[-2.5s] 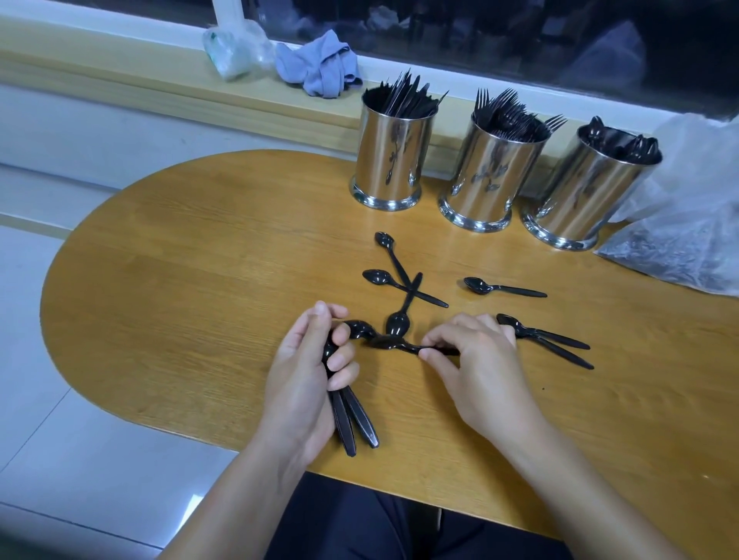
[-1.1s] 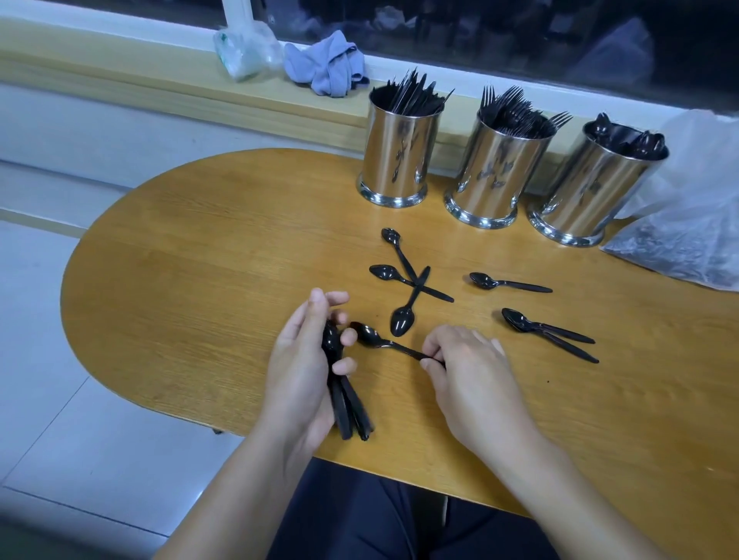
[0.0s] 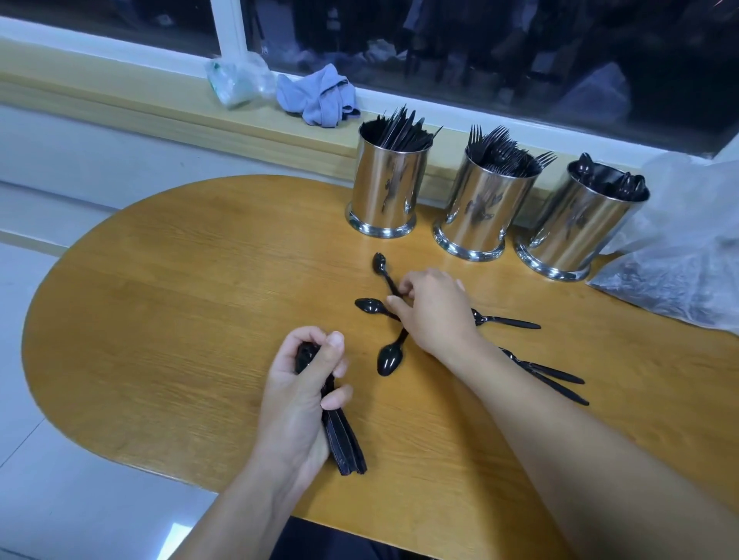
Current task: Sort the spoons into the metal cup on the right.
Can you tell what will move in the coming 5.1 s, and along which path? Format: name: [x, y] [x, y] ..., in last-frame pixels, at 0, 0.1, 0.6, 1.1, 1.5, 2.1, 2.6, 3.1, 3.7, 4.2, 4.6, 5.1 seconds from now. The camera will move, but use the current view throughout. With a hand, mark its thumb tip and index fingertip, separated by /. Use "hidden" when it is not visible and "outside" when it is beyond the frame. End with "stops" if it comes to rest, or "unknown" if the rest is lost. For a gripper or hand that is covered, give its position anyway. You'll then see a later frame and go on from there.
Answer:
bunch of black plastic spoons: [330, 413] [332, 416] [340, 417] [341, 419] [343, 420] [341, 417] [416, 402] [424, 409] [422, 415] [424, 414] [478, 409] [483, 392]
black plastic spoon: [398, 344] [402, 352] [403, 357] [393, 352] [390, 356] [401, 397] hidden hidden hidden hidden hidden hidden
black plastic spoon: [388, 312] [387, 312] [398, 339] [400, 337] [400, 358] [414, 415] hidden hidden hidden hidden hidden hidden
black plastic spoon: [389, 279] [386, 280] [395, 317] [395, 318] [399, 348] [416, 403] hidden hidden hidden hidden hidden hidden
black plastic spoon: [543, 368] [543, 368] [543, 368] [543, 368] [543, 368] [543, 368] [543, 368] [539, 373] [506, 341] [504, 338] hidden hidden
black plastic spoon: [550, 382] [550, 382] [550, 382] [550, 382] [550, 382] [550, 382] [550, 382] [544, 379] [510, 343] [505, 341] hidden hidden
left hand: [344, 339]/[334, 343] [333, 332]/[335, 347] [326, 325]/[340, 343] [331, 326]/[341, 350] [335, 328]/[343, 350] [337, 330]/[346, 337] [453, 351]/[407, 319] [456, 355]/[430, 326] [417, 333]/[439, 345] [423, 333]/[440, 348] [470, 327]/[474, 334] [473, 329]/[482, 350]
right hand: [390, 294]/[402, 295] [398, 296]/[403, 304] [429, 331]/[425, 341] [412, 338]/[407, 311] [423, 353]/[428, 358] [437, 395]/[438, 402] [446, 430]/[438, 452] [531, 390]/[531, 368] [518, 342]/[524, 306] [523, 342]/[516, 337] [524, 392]/[505, 412] [501, 407]/[500, 433]

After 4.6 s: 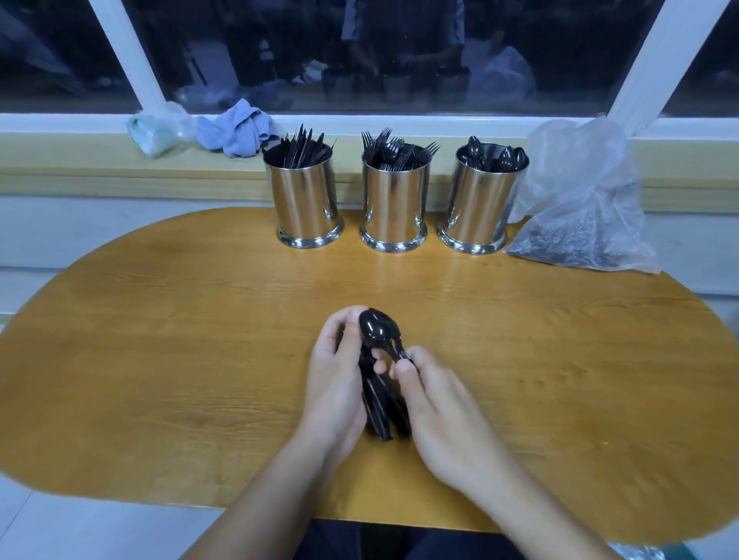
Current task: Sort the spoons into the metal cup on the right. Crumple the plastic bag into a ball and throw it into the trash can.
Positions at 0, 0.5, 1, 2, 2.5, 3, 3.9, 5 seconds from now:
bunch of black plastic spoons: [379, 383] [384, 368] [389, 361] [477, 281] [503, 113] [507, 152] [491, 156] [491, 156]
translucent plastic bag: [581, 199] [581, 199] [581, 199] [581, 199] [581, 199] [581, 199] [584, 209] [475, 291]
left hand: [358, 312]/[373, 318] [361, 313]/[379, 330] [374, 303]/[389, 305] [481, 246]/[474, 247] [514, 70]/[511, 72] [528, 142]/[510, 153] [526, 224]/[531, 219] [398, 383]/[394, 344]
right hand: [404, 359]/[392, 380] [395, 377]/[398, 400] [385, 384]/[383, 367] [457, 309]/[487, 318] [490, 215]/[525, 187] [480, 221]/[511, 186] [535, 247]/[552, 242] [531, 403]/[536, 389]

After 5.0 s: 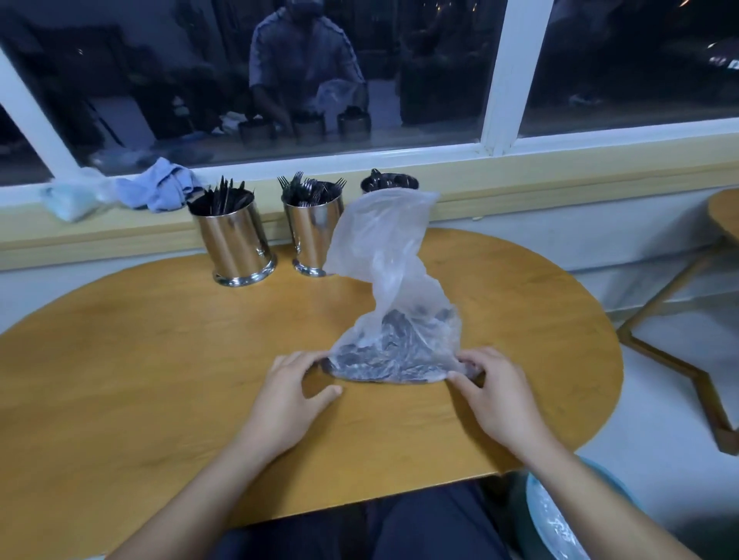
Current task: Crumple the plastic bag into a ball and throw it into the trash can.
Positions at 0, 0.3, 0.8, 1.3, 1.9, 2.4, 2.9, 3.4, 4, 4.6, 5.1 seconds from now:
translucent plastic bag: [393, 294] [368, 304] [336, 298] [313, 263] [318, 275] [296, 249] [301, 269] [303, 257] [318, 232] [311, 247] [291, 239]
black plastic spoon: hidden hidden [391, 386] [342, 335] [327, 306] [327, 277] [357, 292] [358, 368] stops
left hand: [340, 385]/[331, 352] [313, 378]/[314, 383] [223, 254]/[221, 285] [196, 203]/[210, 219] [303, 249]/[294, 264] [267, 210]/[290, 223] [269, 238]/[268, 237] [259, 205]/[269, 220] [292, 260]/[278, 221] [309, 230]/[291, 201] [254, 243]/[256, 243]
right hand: [449, 376]/[451, 364] [429, 359]/[448, 379] [401, 238]/[430, 275] [374, 201]/[399, 246] [312, 210]/[309, 230] [338, 306]/[344, 299] [382, 305]/[374, 315] [360, 309]/[374, 273] [313, 216]/[307, 211] [310, 225]/[306, 220] [279, 310]/[298, 224]

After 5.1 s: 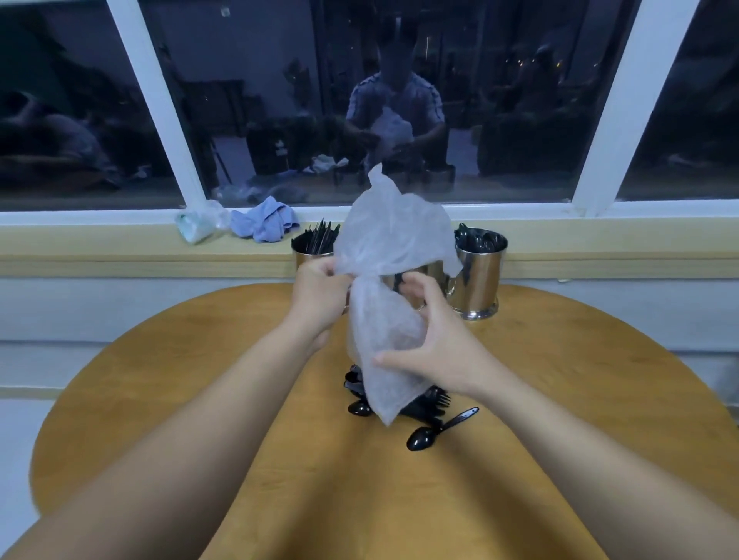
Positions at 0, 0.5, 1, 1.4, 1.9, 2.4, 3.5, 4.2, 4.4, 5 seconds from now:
translucent plastic bag: [390, 289] [368, 381] [318, 344] [302, 335] [304, 318] stops
black plastic spoon: [441, 428] [441, 428] [441, 428] [441, 428] [433, 437] [433, 437] [452, 446] [422, 449] stops
pile of black plastic cutlery: [402, 396] [402, 396] [402, 396] [402, 396] [402, 396] [416, 378] [401, 386] [394, 387] stops
bunch of black plastic knives: hidden hidden hidden hidden hidden hidden [370, 411] [378, 422] [379, 411] [319, 395]
black plastic spoon: [363, 408] [363, 408] [363, 408] [363, 408] [363, 408] hidden [372, 449] stops
left hand: [354, 288]/[359, 289] [363, 337]/[377, 324] [304, 346]/[307, 333] [300, 332]/[288, 321] [343, 400]/[356, 388] [403, 400]/[409, 381] [376, 408]/[382, 409] [365, 431]/[376, 423] [368, 411]/[368, 417] [321, 392]/[324, 407]
right hand: [376, 358]/[401, 277] [389, 344]/[380, 332] [379, 366]/[370, 343] [456, 428]/[433, 405] [449, 437]/[449, 427] [447, 434]/[449, 429] [450, 444]/[450, 429] [402, 431]/[398, 427] [405, 418]/[402, 408] [394, 437]/[391, 420]

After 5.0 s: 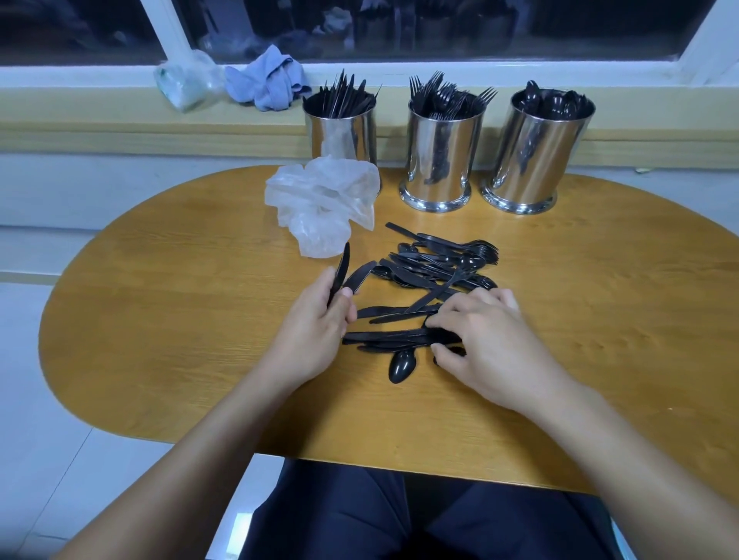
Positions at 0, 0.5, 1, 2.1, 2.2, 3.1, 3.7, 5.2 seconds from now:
pile of black plastic cutlery: [433, 283] [436, 266] [436, 266] [436, 266] [436, 266] [436, 266] [431, 264] [439, 262]
bunch of black plastic knives: [343, 291] [328, 296] [384, 301] [319, 318] [316, 318] [342, 315] [333, 318] [332, 320]
left hand: [346, 288]/[350, 305] [334, 293]/[344, 297] [400, 277]/[400, 280] [338, 273]/[328, 299] [336, 277]/[327, 297] [364, 274]/[366, 286] [326, 269]/[349, 287] [323, 267]/[341, 290]
right hand: [431, 340]/[426, 322] [444, 322]/[445, 329] [424, 321]/[423, 335] [442, 315]/[439, 311] [450, 318]/[447, 318] [405, 314]/[406, 327] [439, 295]/[438, 295] [420, 304]/[417, 298]

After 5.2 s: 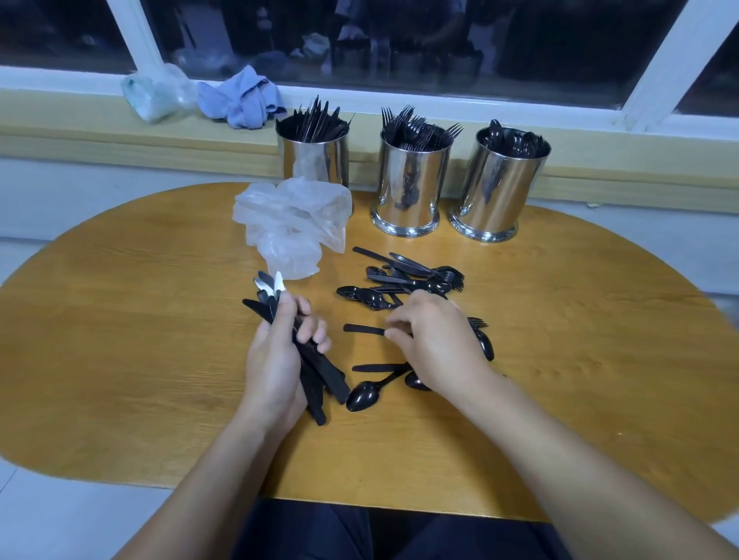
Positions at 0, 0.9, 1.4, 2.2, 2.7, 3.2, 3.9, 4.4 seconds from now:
bunch of black plastic knives: [297, 346] [313, 363] [299, 363] [304, 360] [305, 358] [309, 355] [306, 341] [310, 342]
black plastic spoon: [483, 341] [470, 334] [441, 330] [393, 324] [391, 318] stops
left hand: [290, 291]/[308, 315] [345, 327]/[357, 336] [316, 331]/[325, 315] [321, 327]/[332, 316] [321, 326]/[331, 316] [323, 318]/[333, 310] [306, 294]/[315, 309] [314, 296]/[325, 310]
right hand: [388, 329]/[385, 323] [371, 341]/[349, 338] [432, 364]/[426, 357] [416, 314]/[414, 306] [429, 312]/[423, 301] [428, 295]/[420, 304] [423, 264]/[416, 256] [424, 247]/[417, 254]

